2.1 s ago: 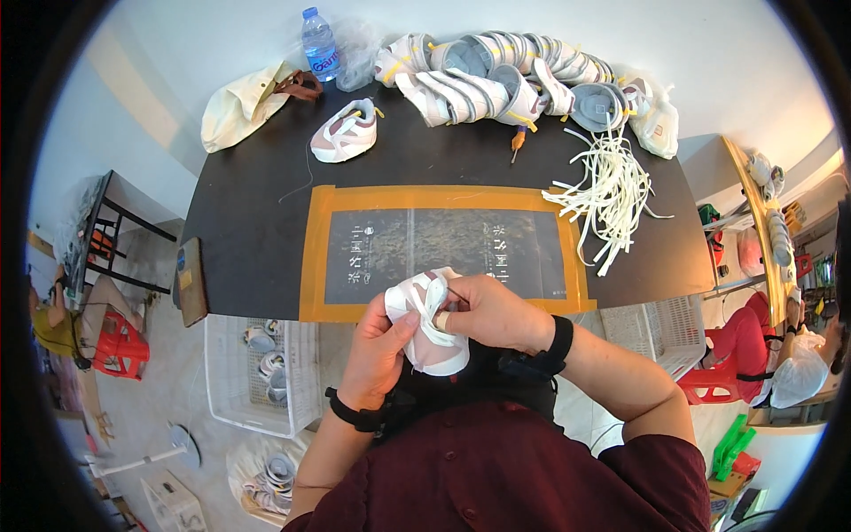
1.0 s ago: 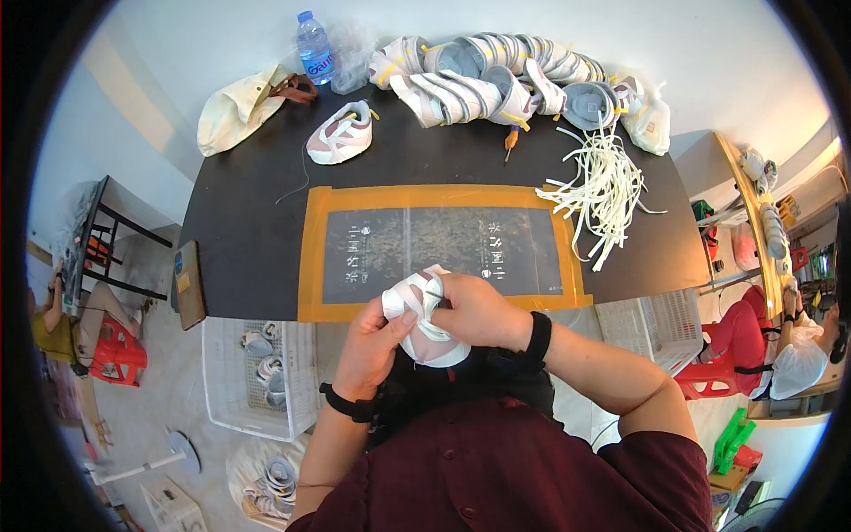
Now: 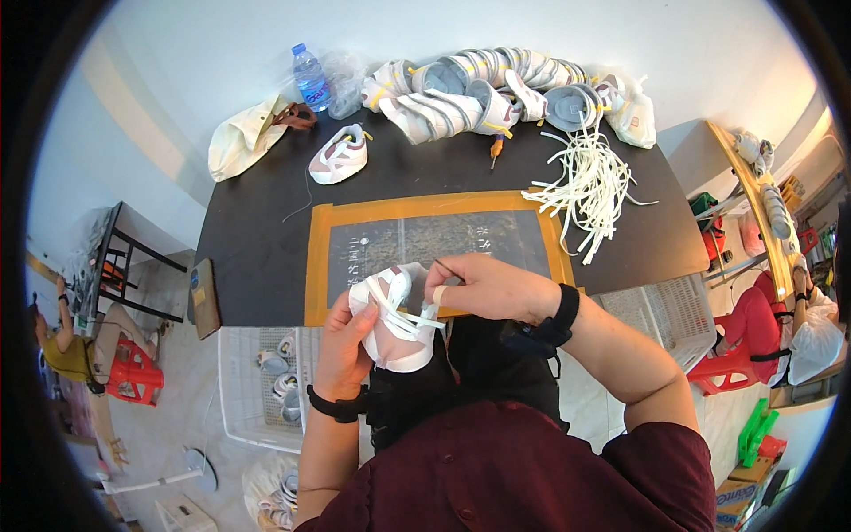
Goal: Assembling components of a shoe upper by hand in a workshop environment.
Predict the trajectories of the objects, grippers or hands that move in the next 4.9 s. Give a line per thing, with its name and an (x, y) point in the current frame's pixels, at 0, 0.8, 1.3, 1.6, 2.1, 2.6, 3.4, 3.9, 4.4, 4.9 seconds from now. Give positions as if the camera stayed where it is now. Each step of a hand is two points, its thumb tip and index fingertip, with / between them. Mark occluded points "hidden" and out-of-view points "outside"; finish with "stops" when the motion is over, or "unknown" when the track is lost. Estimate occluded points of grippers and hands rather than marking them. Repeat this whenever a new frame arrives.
white and pink shoe upper with lace: (396, 318) (419, 290) (421, 261) (413, 264) (417, 261) (413, 272) stops
thin dark lacing needle: (451, 271) (474, 281) (478, 260) (463, 267) (443, 282) (426, 291) (425, 293) (420, 296) (412, 298) (405, 295)
left hand: (372, 307)/(375, 283) (407, 258)/(423, 250) (374, 278)/(383, 267) (393, 292)/(389, 280) (398, 298)/(400, 275) (411, 309)/(411, 298) (420, 305)/(417, 295) (413, 308)/(414, 298) (412, 306)/(406, 300) (411, 304)/(412, 294)
right hand: (433, 297)/(434, 303) (448, 304)/(441, 301) (444, 279)/(435, 275) (433, 277)/(428, 270) (432, 290)/(431, 266) (437, 294)/(425, 277) (437, 295)/(426, 277) (432, 298)/(429, 283) (428, 294)/(428, 282) (423, 293)/(423, 279)

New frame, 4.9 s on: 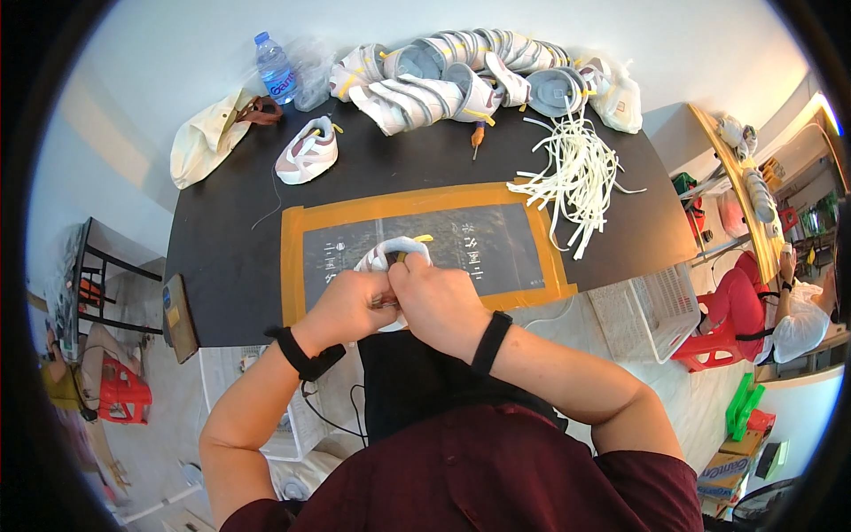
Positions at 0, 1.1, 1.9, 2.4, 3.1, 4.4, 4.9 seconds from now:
white and pink shoe upper with lace: (392, 273) (395, 300) (392, 285) (391, 285) (390, 284) (388, 283) (380, 275)
thin dark lacing needle: (388, 302) (456, 278) (461, 285) (456, 286) hidden hidden (424, 307)
left hand: (395, 311)/(395, 300) (365, 304)/(370, 291) (390, 324)/(386, 305) (394, 324)/(392, 306) (413, 321)/(402, 291) (411, 317)/(401, 289) (399, 304)/(393, 289)
right hand: (407, 298)/(406, 284) (430, 291)/(416, 299) (427, 299)/(425, 296) (418, 300)/(416, 296) (418, 293)/(418, 296) (421, 285)/(419, 295) (435, 315)/(432, 309)

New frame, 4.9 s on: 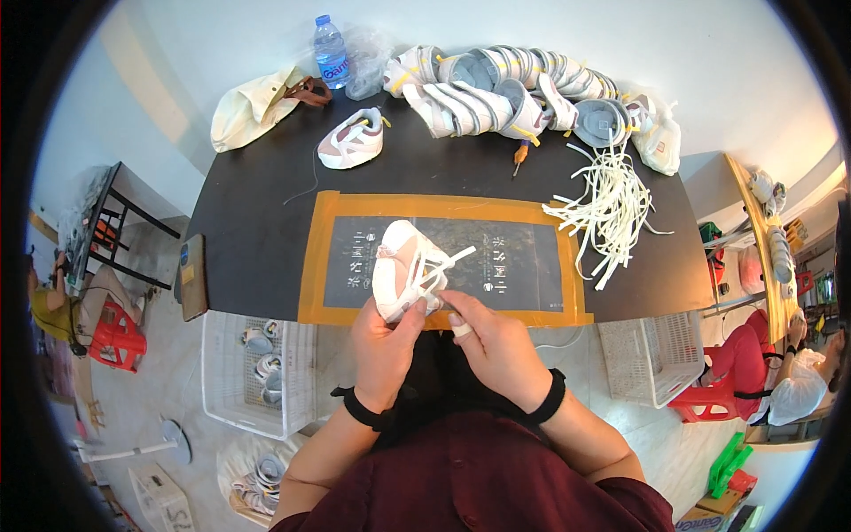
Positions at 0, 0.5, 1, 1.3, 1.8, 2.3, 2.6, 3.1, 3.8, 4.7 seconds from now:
thin dark lacing needle: (445, 310) (435, 303) (430, 294) hidden hidden hidden (408, 345) (446, 304) (438, 295) (439, 296)
left hand: (421, 303)/(418, 288) (419, 300)/(417, 286) (418, 299)/(416, 286) (413, 301)/(405, 290) (413, 301)/(413, 297) (411, 299)/(414, 292) (405, 290)/(409, 280) (399, 299)/(400, 285) (403, 291)/(410, 285) (392, 285)/(394, 271)
right hand: (455, 320)/(453, 314) (455, 320)/(449, 306) (453, 317)/(450, 306) (437, 312)/(443, 307) (426, 314)/(422, 304) (410, 307)/(409, 294) (434, 347)/(437, 339) (439, 313)/(425, 293) (435, 297)/(427, 284) (438, 303)/(435, 290)

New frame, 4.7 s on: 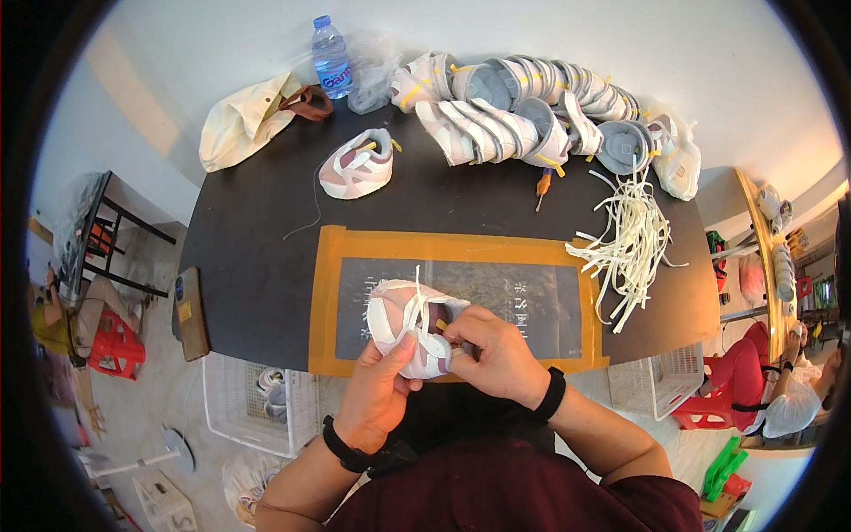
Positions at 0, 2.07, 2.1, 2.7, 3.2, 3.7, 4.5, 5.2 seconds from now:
white and pink shoe upper with lace: (414, 327) (458, 402) (459, 400) (445, 411) (435, 412) (439, 366) (403, 393) (390, 392)
thin dark lacing needle: (457, 346) (516, 379) (517, 377) (503, 376) hidden hidden hidden hidden
left hand: (407, 336)/(408, 318) (402, 401)/(385, 377) (400, 402)/(384, 381) (398, 388)/(396, 357) (434, 408)/(424, 348) (349, 351)/(385, 335) (447, 412)/(444, 390) (356, 384)/(383, 353)
right hand: (456, 353)/(453, 340) (491, 400)/(480, 399) (490, 398)/(480, 398) (482, 390)/(471, 394) (469, 402)/(452, 364) (494, 377)/(475, 348) (450, 373)/(436, 369) (449, 388)/(434, 380)

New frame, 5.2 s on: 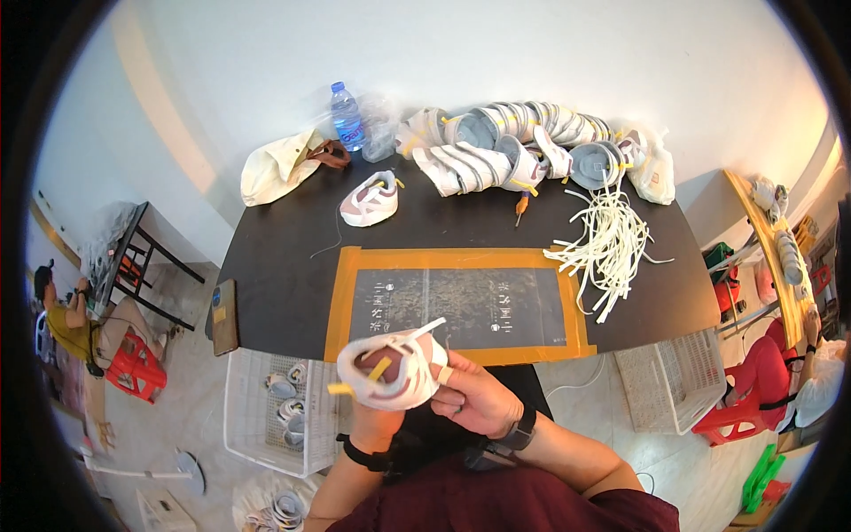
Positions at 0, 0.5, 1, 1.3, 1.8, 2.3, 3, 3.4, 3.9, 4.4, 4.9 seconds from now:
white and pink shoe upper with lace: (391, 368) (394, 373) (402, 361) (415, 346) (416, 355) (420, 355) (425, 327) (425, 328) (427, 329) (423, 327) (413, 312)
thin dark lacing needle: hidden hidden hidden hidden (457, 350) (467, 335) (480, 315) (468, 335) (468, 337) (456, 339) (449, 334)
left hand: (362, 360)/(387, 340) (395, 374)/(403, 351) (422, 384)/(407, 353) (392, 361)/(398, 335) (398, 355)/(403, 324) (410, 356)/(409, 329) (422, 337)/(420, 310) (423, 339)/(420, 311) (429, 341)/(423, 314) (430, 337)/(421, 317) (421, 325)/(413, 309)
right hand: (440, 364)/(428, 358) (430, 386)/(416, 372) (430, 387)/(419, 378) (414, 423)/(418, 420) (438, 353)/(438, 341) (441, 346)/(446, 341) (447, 325)/(449, 322) (439, 336)/(445, 332) (441, 336)/(448, 331) (447, 332)/(452, 326) (444, 338)/(439, 335)

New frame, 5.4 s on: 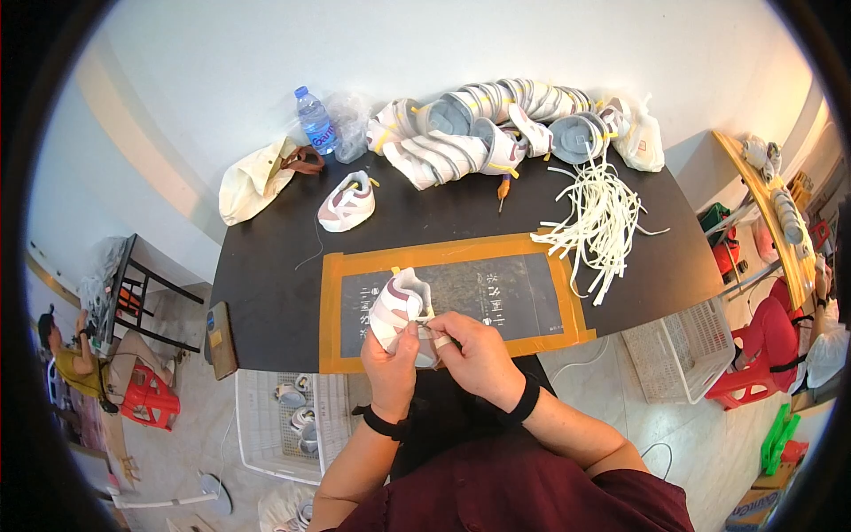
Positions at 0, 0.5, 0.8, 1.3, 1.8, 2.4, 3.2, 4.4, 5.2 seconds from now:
white and pink shoe upper with lace: (402, 315) (403, 311) (411, 313) (422, 310) (416, 305) (410, 316) (423, 332) (404, 302) (437, 312)
thin dark lacing needle: (436, 332) hidden hidden hidden hidden (459, 281) (438, 301) hidden hidden
left hand: (411, 327)/(401, 310) (406, 319)/(402, 306) (414, 328)/(410, 317) (421, 325)/(418, 314) (414, 320)/(411, 317) (406, 322)/(401, 294) (412, 332)/(410, 306) (432, 344)/(425, 322) (440, 371)/(446, 359)
right hand: (439, 334)/(432, 328) (427, 320)/(429, 317) (420, 328)/(430, 319) (425, 323)/(432, 321) (424, 316)/(429, 316) (447, 302)/(442, 294) (437, 314)/(431, 300) (471, 336)/(464, 316) (460, 329)/(451, 310)

